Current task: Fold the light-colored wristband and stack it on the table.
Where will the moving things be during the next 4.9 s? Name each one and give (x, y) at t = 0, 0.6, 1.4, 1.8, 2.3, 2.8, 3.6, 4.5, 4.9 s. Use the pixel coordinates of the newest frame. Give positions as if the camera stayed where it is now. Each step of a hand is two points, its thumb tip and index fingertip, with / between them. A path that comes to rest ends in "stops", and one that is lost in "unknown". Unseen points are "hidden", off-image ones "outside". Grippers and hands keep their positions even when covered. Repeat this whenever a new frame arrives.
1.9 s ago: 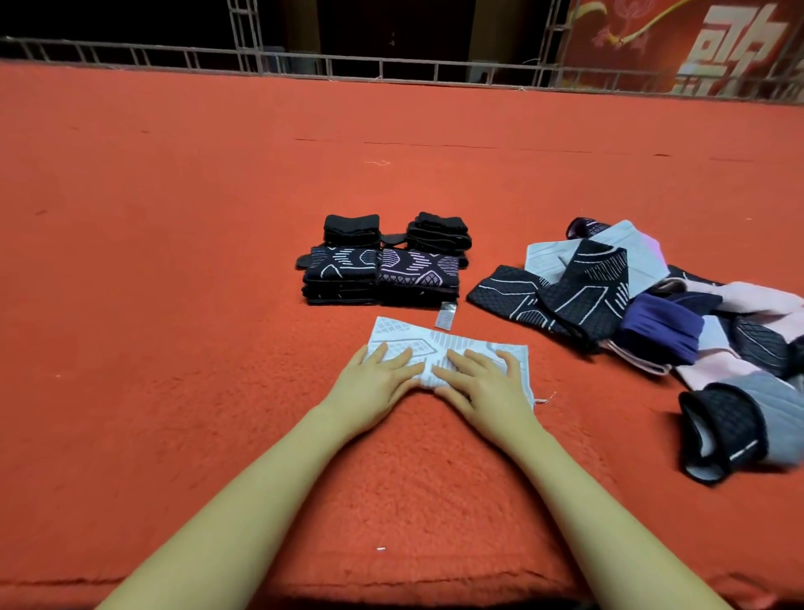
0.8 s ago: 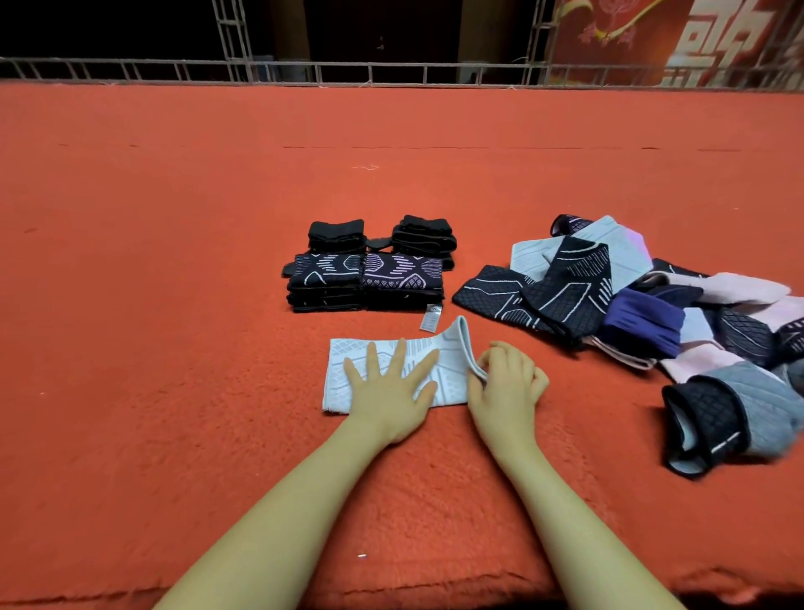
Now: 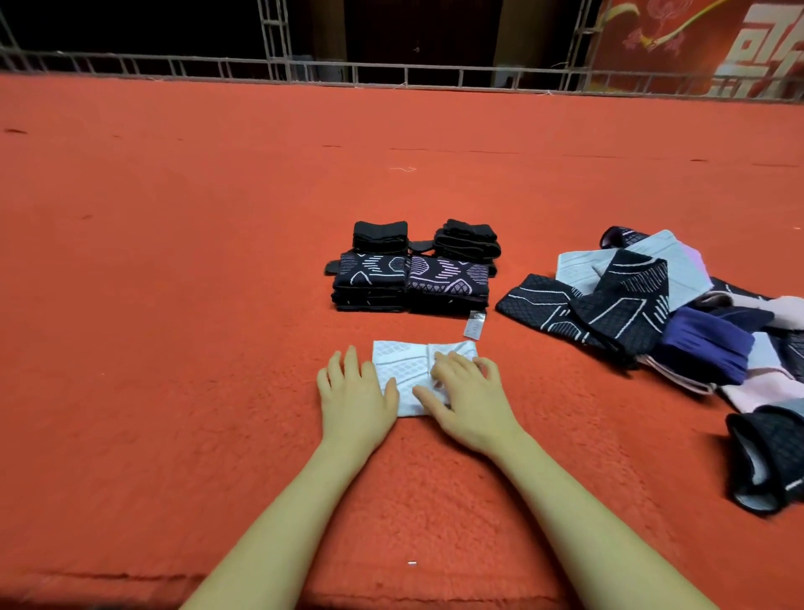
light gray patterned wristband: (421, 375) (431, 372) (455, 373) (458, 368) (457, 366) (421, 331) (368, 323) stops
left hand: (388, 394)/(362, 391) (412, 364)/(408, 320) (438, 376)/(448, 348) (447, 383)/(456, 354) (444, 359)/(453, 319) (405, 325)/(409, 317) (355, 340)/(350, 342) (512, 349)/(517, 318) (560, 323)/(563, 296)
right hand: (417, 390)/(435, 388) (438, 383)/(432, 358) (456, 386)/(476, 382) (480, 380)/(486, 382) (469, 369)/(478, 366) (429, 331)/(430, 317) (378, 337)/(376, 332) (557, 350)/(565, 325) (577, 344)/(591, 329)

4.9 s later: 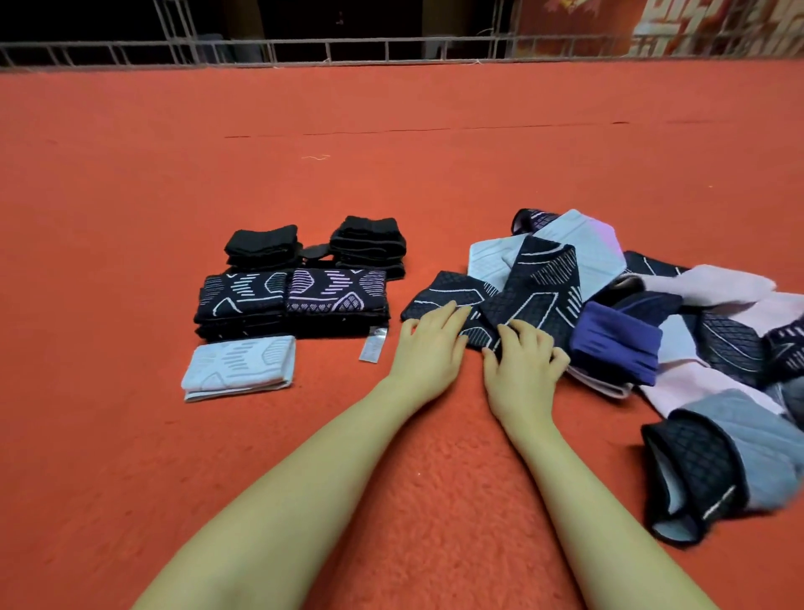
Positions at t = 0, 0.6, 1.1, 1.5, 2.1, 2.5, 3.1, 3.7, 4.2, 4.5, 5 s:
black wristband with white lines: (534, 296) (531, 293) (420, 354) (325, 411) (330, 413) (334, 408) (330, 412) (335, 441) (320, 447) (289, 467) (285, 471)
left hand: (464, 333)/(467, 300) (474, 302)/(477, 297) (353, 376)/(350, 377) (255, 429)/(268, 421) (350, 468)/(342, 423) (382, 436)/(387, 412) (373, 453)/(375, 439) (368, 472)/(370, 421) (361, 447)/(358, 398) (270, 464)/(257, 415) (263, 452)/(247, 397)
right hand: (488, 352)/(502, 333) (494, 356)/(509, 325) (396, 397)/(400, 392) (279, 433)/(289, 426) (415, 396)/(435, 375) (419, 385)/(442, 371) (419, 393)/(435, 388) (414, 424)/(462, 410) (384, 443)/(397, 438) (312, 472)/(319, 459) (309, 493)/(310, 416)

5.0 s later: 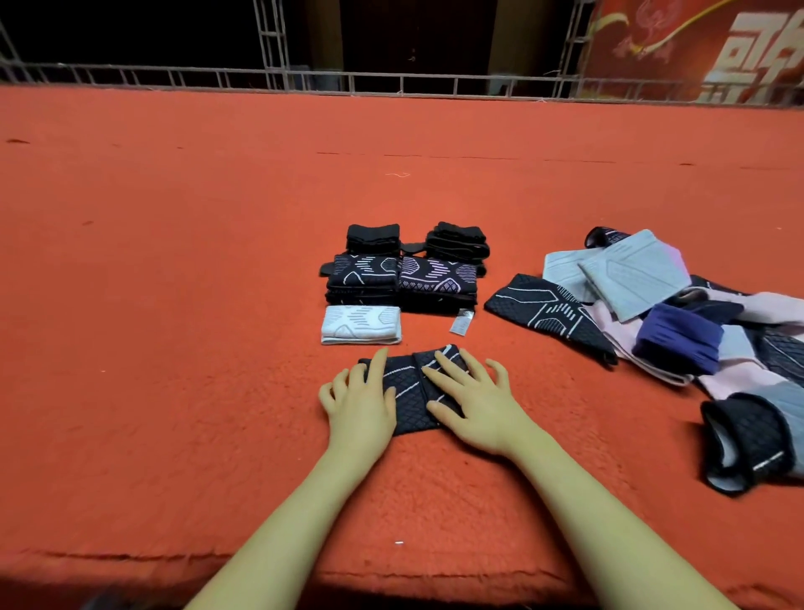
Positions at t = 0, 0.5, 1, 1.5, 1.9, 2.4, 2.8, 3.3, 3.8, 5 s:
black wristband with white lines: (412, 391) (422, 380) (414, 380) (418, 376) (455, 372) (445, 378) (447, 378) (446, 373) (430, 368) (359, 309)
left hand: (388, 381)/(379, 339) (387, 357)/(410, 321) (376, 393)/(353, 384) (388, 374)/(380, 332) (445, 352)/(456, 337) (441, 379)/(449, 351) (443, 376)/(451, 340) (441, 350)/(455, 315) (416, 358)/(416, 355) (343, 321)/(343, 315)
right hand: (434, 404)/(422, 362) (431, 391)/(431, 369) (427, 390)/(424, 351) (426, 394)/(434, 382) (476, 360)/(466, 356) (450, 384)/(464, 385) (460, 388)/(474, 388) (457, 375)/(461, 369) (439, 361)/(442, 342) (366, 314)/(364, 308)

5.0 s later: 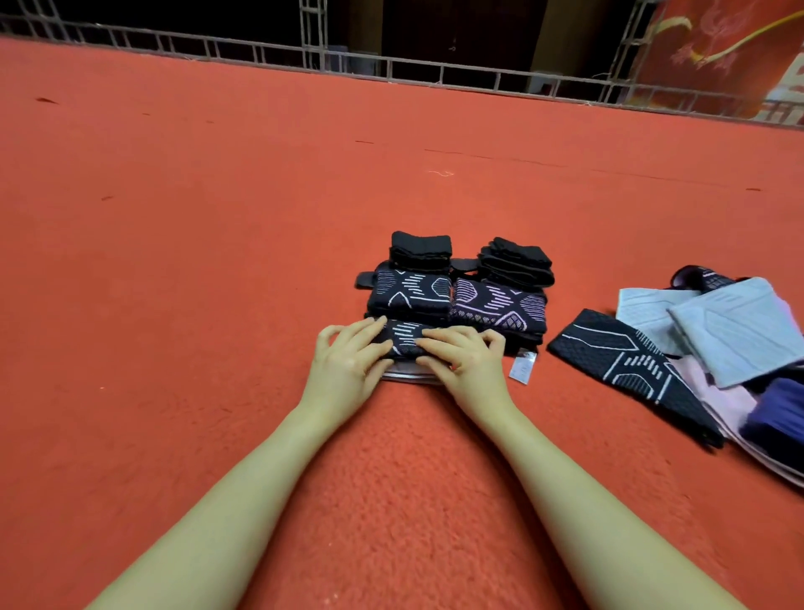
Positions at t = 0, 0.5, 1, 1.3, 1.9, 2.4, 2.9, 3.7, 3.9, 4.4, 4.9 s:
black wristband with white lines: (631, 369) (631, 369) (631, 369) (636, 366) (621, 361) (624, 389) (599, 455) (562, 450) (561, 450) (565, 451) (544, 447)
left hand: (388, 357)/(386, 348) (392, 388)/(382, 369) (536, 414)/(529, 398) (587, 403)/(590, 371) (598, 373)/(589, 354) (596, 405)/(580, 408) (566, 476)/(546, 473) (622, 463)/(610, 418) (624, 459)/(611, 411) (584, 465)/(573, 414) (511, 466)/(473, 440)
right hand: (418, 353)/(413, 342) (427, 383)/(414, 346) (583, 410)/(579, 383) (610, 399)/(629, 371) (619, 374)/(609, 372) (625, 414)/(612, 403) (596, 487)/(571, 475) (655, 466)/(693, 468) (654, 463)/(670, 452) (645, 456)/(647, 452) (554, 468)/(566, 468)

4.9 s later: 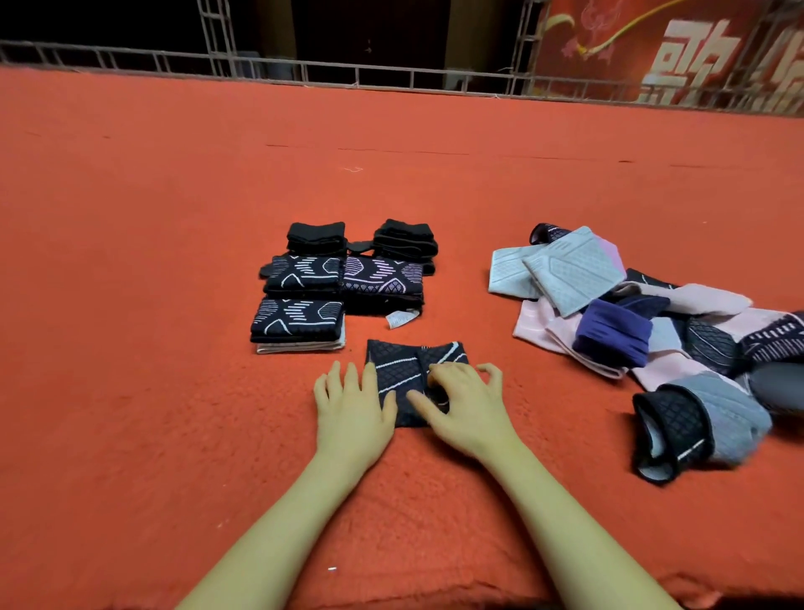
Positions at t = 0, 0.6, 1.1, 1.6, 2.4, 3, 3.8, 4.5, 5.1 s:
black wristband with white lines: (417, 381) (412, 384) (431, 374) (446, 379) (438, 375) (407, 375) (306, 288) (300, 298) (303, 309)
left hand: (389, 400)/(363, 388) (377, 409)/(363, 369) (431, 372)/(423, 324) (436, 389)/(446, 356) (434, 348)/(446, 310) (395, 363)/(402, 349) (288, 290)/(293, 280) (277, 309)/(282, 297) (288, 336)/(285, 326)
right hand: (413, 391)/(432, 393) (423, 391)/(421, 354) (434, 386)/(430, 375) (460, 386)/(473, 381) (449, 375)/(458, 366) (420, 369)/(420, 350) (319, 284)/(316, 273) (311, 299)/(306, 286) (315, 328)/(306, 305)

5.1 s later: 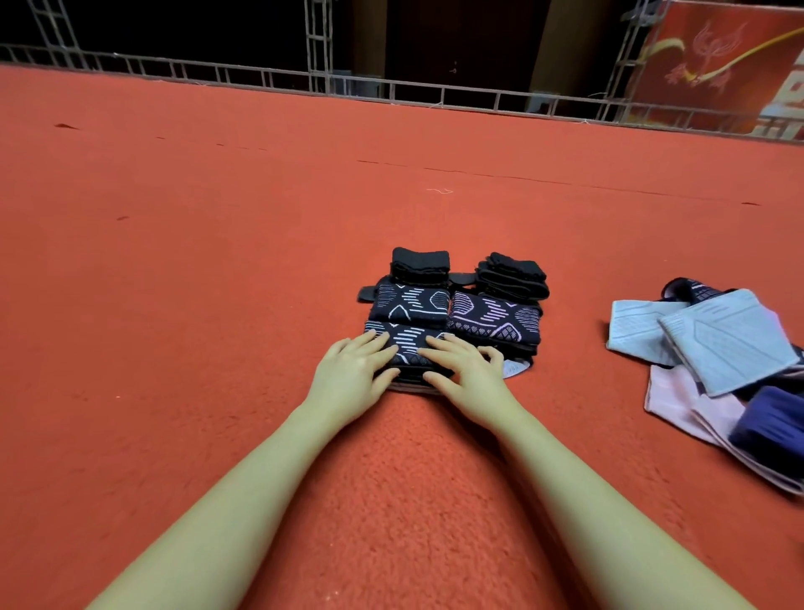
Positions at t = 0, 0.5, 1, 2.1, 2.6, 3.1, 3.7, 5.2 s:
purple and navy wristband: (771, 428) (771, 428) (771, 415) (564, 429) (541, 432) (542, 433) (541, 430) (526, 405)
left hand: (395, 375)/(389, 360) (501, 409)/(499, 390) (695, 444)/(683, 434) (580, 430)/(563, 413) (533, 432)/(539, 398) (526, 426)/(506, 429) (536, 432)/(518, 426) (511, 419)/(494, 431)
right hand: (423, 369)/(415, 343) (549, 412)/(542, 372) (745, 440)/(772, 409) (600, 431)/(602, 420) (560, 443)/(565, 415) (575, 452)/(566, 421) (552, 425)/(590, 433) (530, 439)/(566, 412)

